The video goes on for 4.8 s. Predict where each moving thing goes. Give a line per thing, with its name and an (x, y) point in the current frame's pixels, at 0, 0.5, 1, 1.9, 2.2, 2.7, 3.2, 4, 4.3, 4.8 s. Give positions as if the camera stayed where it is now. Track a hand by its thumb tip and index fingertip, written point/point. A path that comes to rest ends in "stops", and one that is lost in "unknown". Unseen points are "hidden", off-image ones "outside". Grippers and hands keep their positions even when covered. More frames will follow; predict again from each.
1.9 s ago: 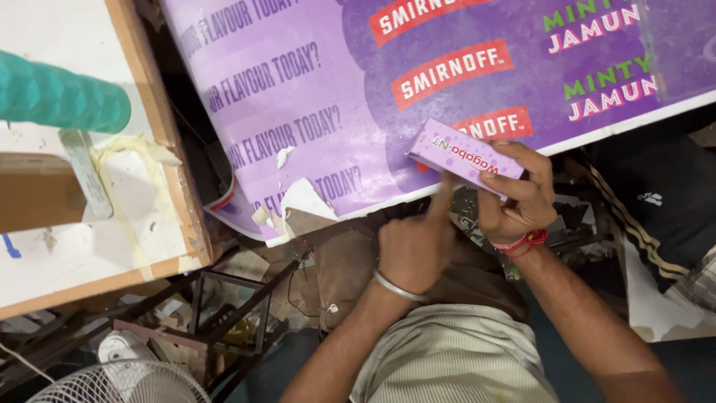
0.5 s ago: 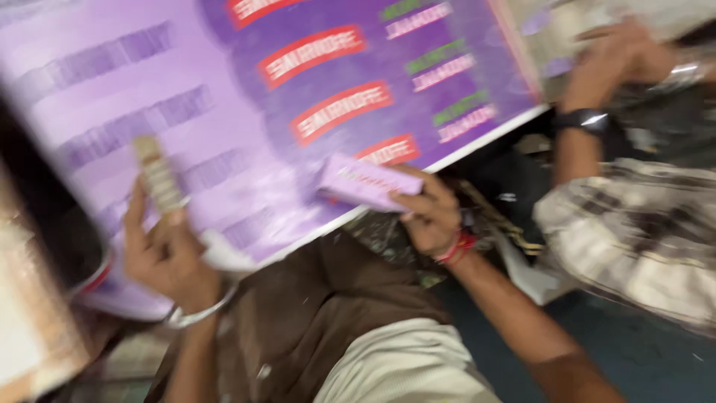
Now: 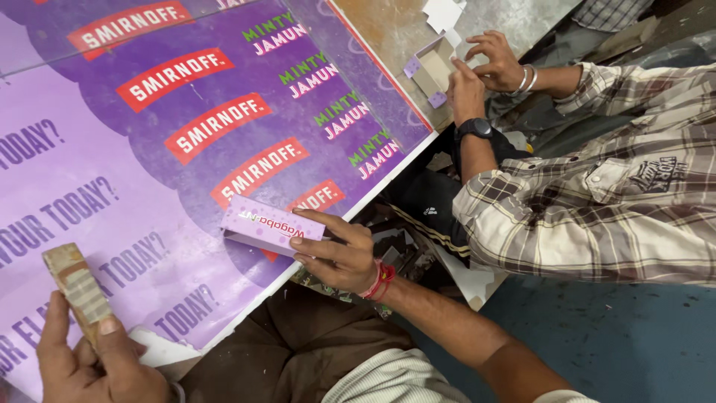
small purple cardboard box tray: (272, 228) (278, 231) (266, 297) outside stops
flat wooden creasing stick: (85, 297) (98, 311) (67, 318) (95, 298) (105, 304) (93, 296) (108, 285) (90, 306) (87, 311) (89, 304)
left hand: (109, 322)/(55, 305) (116, 334)/(73, 314) (82, 345)/(36, 323) (105, 328)/(65, 305) (110, 329)/(77, 304) (99, 320)/(62, 298) (118, 317)/(87, 293) (95, 328)/(69, 306) (104, 339)/(65, 319) (105, 334)/(67, 312)
right hand: (297, 258)/(296, 242) (294, 237)/(293, 221) (227, 273)/(207, 269) (262, 253)/(252, 249) (257, 252)/(250, 248) (250, 244)/(246, 242) (252, 240)/(249, 239) (249, 250)/(242, 245) (253, 249)/(248, 239) (251, 245)/(245, 237)

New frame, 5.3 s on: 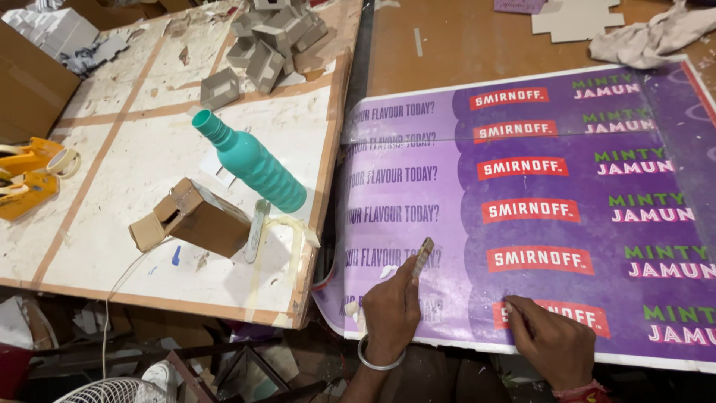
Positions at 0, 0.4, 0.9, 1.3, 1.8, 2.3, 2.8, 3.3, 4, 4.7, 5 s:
small purple cardboard box tray: outside outside outside outside (604, 247) (555, 295) (546, 292) (548, 290) (539, 290) (538, 288) (531, 285)
flat wooden creasing stick: (422, 259) (420, 260) (422, 264) (424, 266) (425, 267) (439, 269) (435, 279) (435, 279) (435, 279) (443, 271) (485, 290)
left hand: (413, 278)/(413, 256) (412, 278)/(412, 257) (414, 281)/(416, 260) (415, 283)/(416, 261) (420, 280)/(420, 259) (477, 305)/(473, 273) (532, 340)/(543, 321) (539, 322)/(562, 290) (545, 333)/(575, 302) (432, 281)/(438, 250) (458, 307)/(485, 288)
right hand: (511, 309)/(511, 297) (511, 310)/(511, 298) (512, 312)/(513, 303) (519, 315)/(519, 306) (551, 299)/(573, 280) (553, 330)/(564, 316) (552, 319)/(569, 287) (547, 320)/(578, 282) (541, 341)/(565, 285) (577, 308)/(598, 268) (568, 291)/(555, 257)

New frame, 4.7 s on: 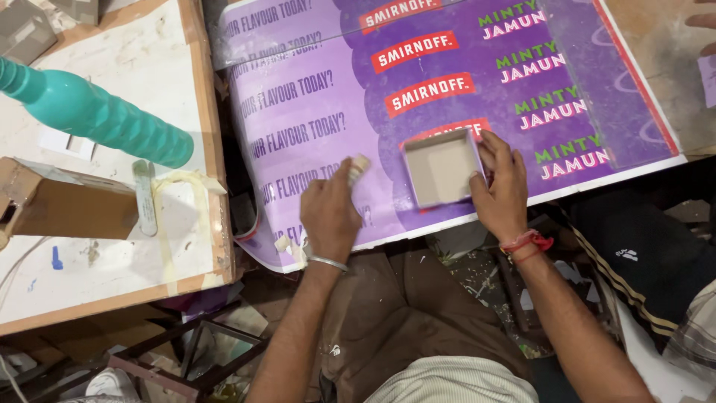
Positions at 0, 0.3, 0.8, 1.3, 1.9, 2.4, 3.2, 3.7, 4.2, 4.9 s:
small purple cardboard box tray: (443, 169) (428, 166) (405, 184) (416, 185) (416, 183) (408, 185) (438, 193) (424, 197) (404, 204) (426, 209)
flat wooden creasing stick: (352, 177) (393, 181) (407, 210) (411, 207) (412, 210) (410, 205) (406, 196) hidden hidden hidden
left hand: (344, 191)/(342, 157) (373, 205)/(391, 178) (405, 219)/(409, 208) (402, 215)/(409, 201) (408, 224)/(413, 211) (402, 225)/(407, 211) (396, 206)/(402, 188) (393, 214)/(396, 208) (409, 223)/(406, 207) (413, 235)/(414, 221)
right hand: (475, 173)/(486, 131) (463, 157)/(446, 126) (389, 171)/(378, 136) (393, 171)/(398, 158) (388, 174)/(391, 160) (387, 178)/(392, 164) (439, 212)/(466, 176) (432, 209)/(427, 192) (418, 226)/(419, 184) (429, 219)/(433, 201)

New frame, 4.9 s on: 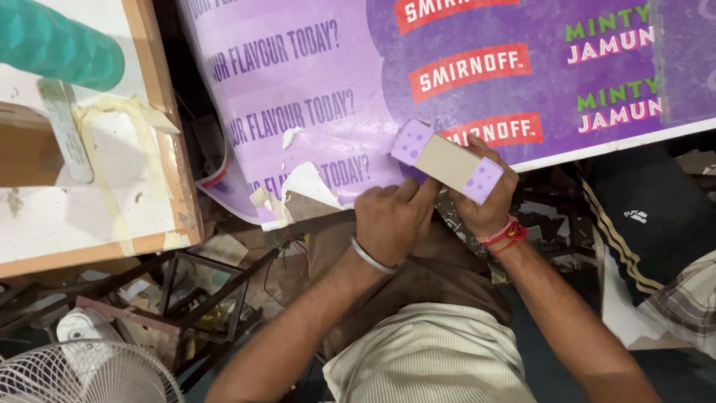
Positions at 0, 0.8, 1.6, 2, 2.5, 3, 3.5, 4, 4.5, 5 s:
small purple cardboard box tray: (446, 162) (443, 157) (428, 150) (432, 160) (464, 150) (462, 139) (465, 145) (453, 145) (437, 133) (454, 120)
flat wooden creasing stick: hidden hidden hidden hidden (423, 157) hidden hidden hidden hidden (402, 176)
left hand: (430, 196)/(434, 180) (428, 181)/(428, 172) (413, 186)/(417, 169) (414, 196)/(428, 159) (417, 182)/(427, 147) (442, 190)/(454, 169) (447, 193)/(453, 187) (429, 185)/(424, 197) (435, 198)/(436, 191) (408, 185)/(403, 166)
right hand: (449, 175)/(456, 153) (376, 156)/(366, 88) (391, 127)/(386, 109) (412, 138)/(399, 113) (478, 163)/(479, 153) (471, 157)/(479, 157) (463, 162)/(480, 160) (456, 169)/(469, 164) (431, 180)/(449, 147) (479, 112)/(504, 67)

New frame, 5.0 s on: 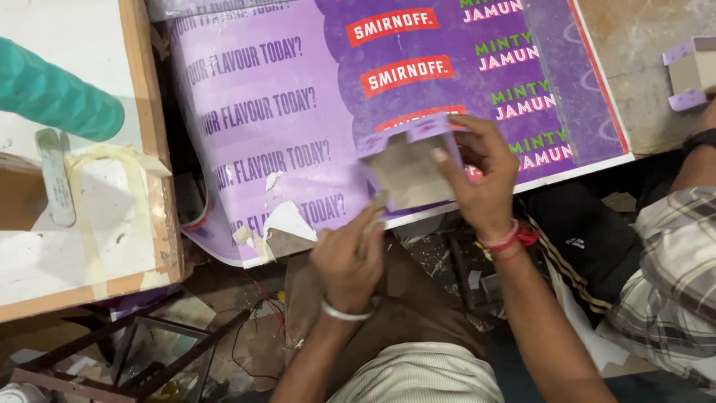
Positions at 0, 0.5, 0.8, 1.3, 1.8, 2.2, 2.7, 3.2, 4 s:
small purple cardboard box tray: (412, 166) (386, 277) outside stops
flat wooden creasing stick: (375, 215) (278, 190) (281, 184) (291, 185) (297, 185) (304, 188) (306, 189) (304, 187) (296, 191)
left hand: (380, 222)/(374, 206) (285, 190)/(266, 169) (288, 191)/(267, 170) (298, 190)/(278, 169) (302, 188)/(286, 169) (310, 189)/(295, 170) (310, 192)/(294, 167) (311, 191)/(294, 167) (300, 190)/(283, 172)
right hand: (430, 159)/(444, 124) (373, 236)/(359, 224) (364, 175)/(366, 158) (523, 129)/(531, 143) (504, 134)/(511, 159) (511, 129)/(517, 159) (498, 127)/(506, 160) (476, 133)/(492, 164) (462, 143)/(476, 163)

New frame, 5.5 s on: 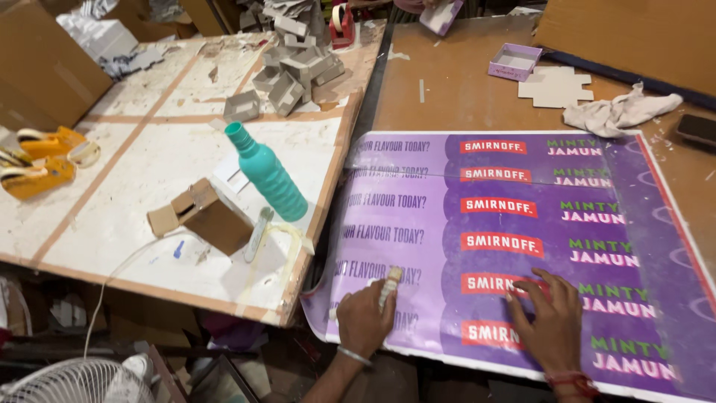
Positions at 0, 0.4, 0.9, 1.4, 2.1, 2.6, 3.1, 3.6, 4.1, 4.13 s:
small purple cardboard box tray: hidden hidden hidden (625, 276) (504, 320) (499, 310) stops
flat wooden creasing stick: (388, 289) (396, 284) (396, 284) (405, 288) (408, 283) (410, 280) stops
left hand: (394, 291)/(386, 281) (398, 294)/(391, 282) (399, 294)/(390, 281) (404, 298)/(396, 285) (410, 287)/(399, 272) (477, 344)/(479, 323) (480, 343)/(473, 324) (480, 341)/(473, 321) (422, 295)/(396, 264) (422, 296)/(401, 269)
right hand: (509, 297)/(518, 284) (508, 303)/(516, 282) (507, 299)/(516, 278) (544, 285)/(562, 269) (500, 344)/(509, 320) (507, 349)/(513, 324) (499, 343)/(506, 336) (507, 349)/(497, 345) (519, 315)/(555, 282) (521, 313)/(548, 280)

